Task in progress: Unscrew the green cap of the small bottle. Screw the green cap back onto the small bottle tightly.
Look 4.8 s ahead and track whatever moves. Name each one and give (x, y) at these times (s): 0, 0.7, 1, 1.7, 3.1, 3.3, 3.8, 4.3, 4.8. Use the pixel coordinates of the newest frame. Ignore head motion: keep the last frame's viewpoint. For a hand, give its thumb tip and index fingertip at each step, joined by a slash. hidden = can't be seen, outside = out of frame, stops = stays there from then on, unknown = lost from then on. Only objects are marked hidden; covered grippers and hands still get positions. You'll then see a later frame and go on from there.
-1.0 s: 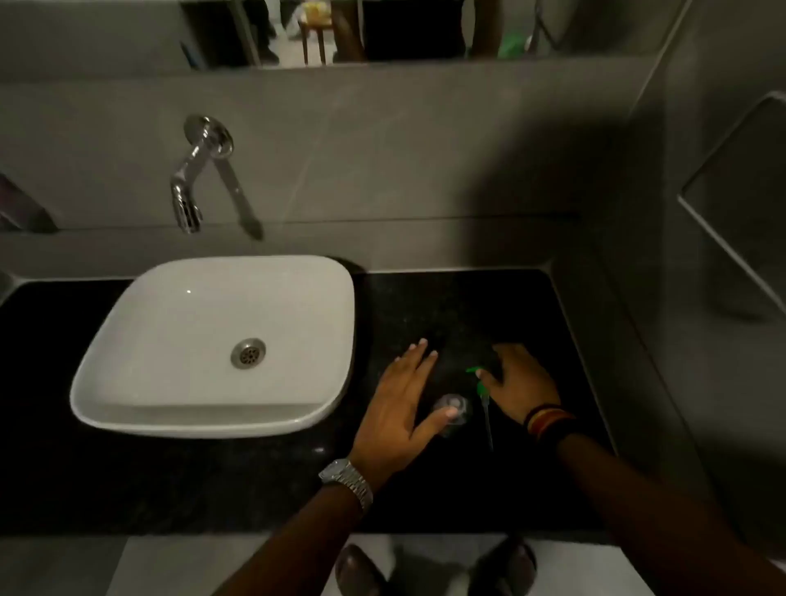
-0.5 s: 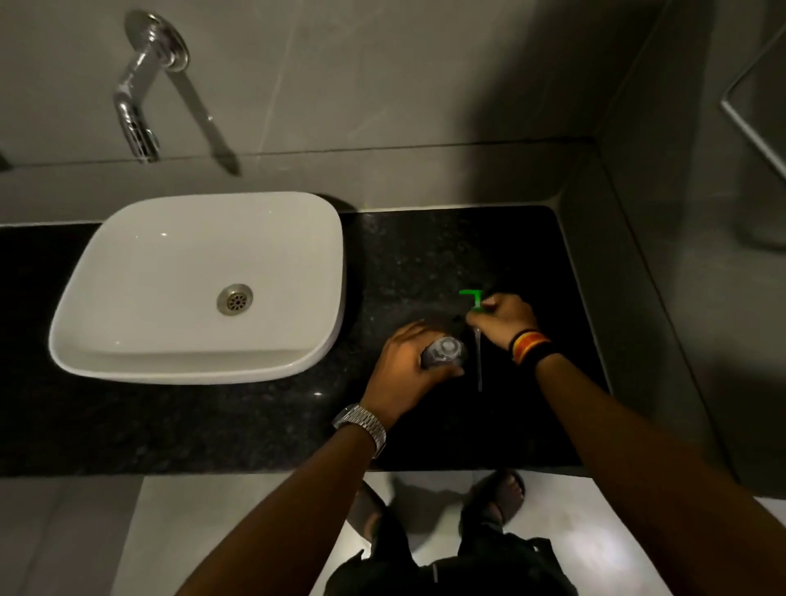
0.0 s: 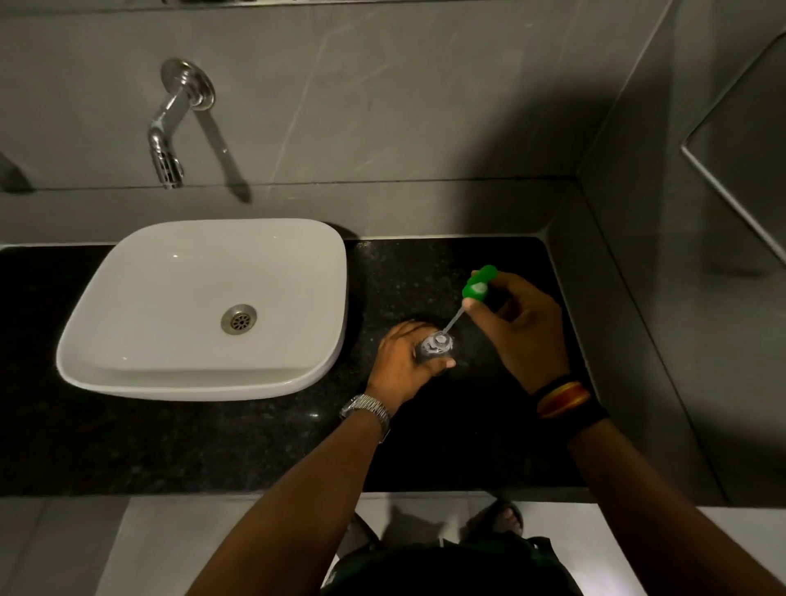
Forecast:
green pump cap with dip tube: (478, 285) (452, 293) (470, 268) (443, 313) (445, 330) (441, 332) (439, 327) (443, 332) (438, 328)
right hand: (471, 303)/(475, 280) (445, 313)/(449, 296) (459, 287)/(466, 264) (436, 336)/(446, 316) (438, 349)/(447, 333) (431, 351)/(442, 321) (437, 347)/(439, 325) (436, 347)/(450, 333) (429, 349)/(442, 322)

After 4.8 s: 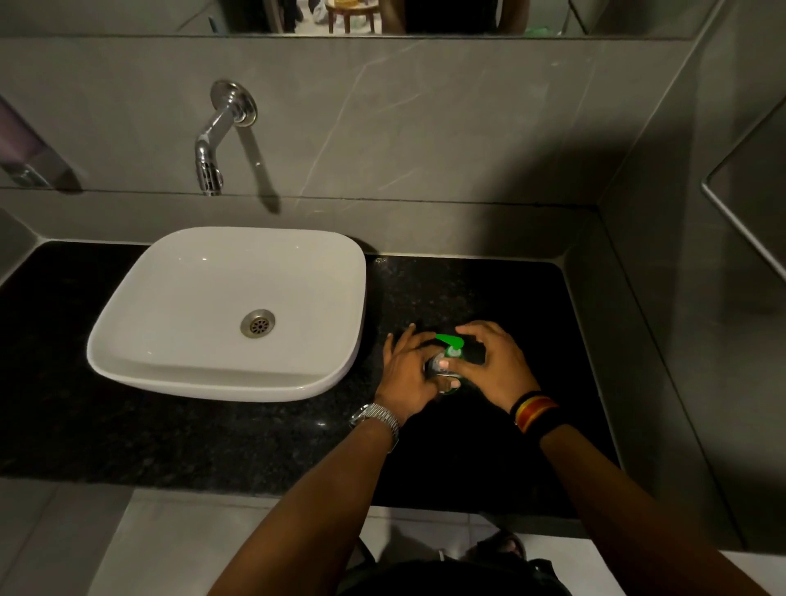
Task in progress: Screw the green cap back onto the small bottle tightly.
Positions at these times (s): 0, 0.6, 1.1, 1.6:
right hand: (441, 365)/(456, 340) (440, 365)/(462, 354) (444, 365)/(459, 350) (461, 353)/(473, 352)

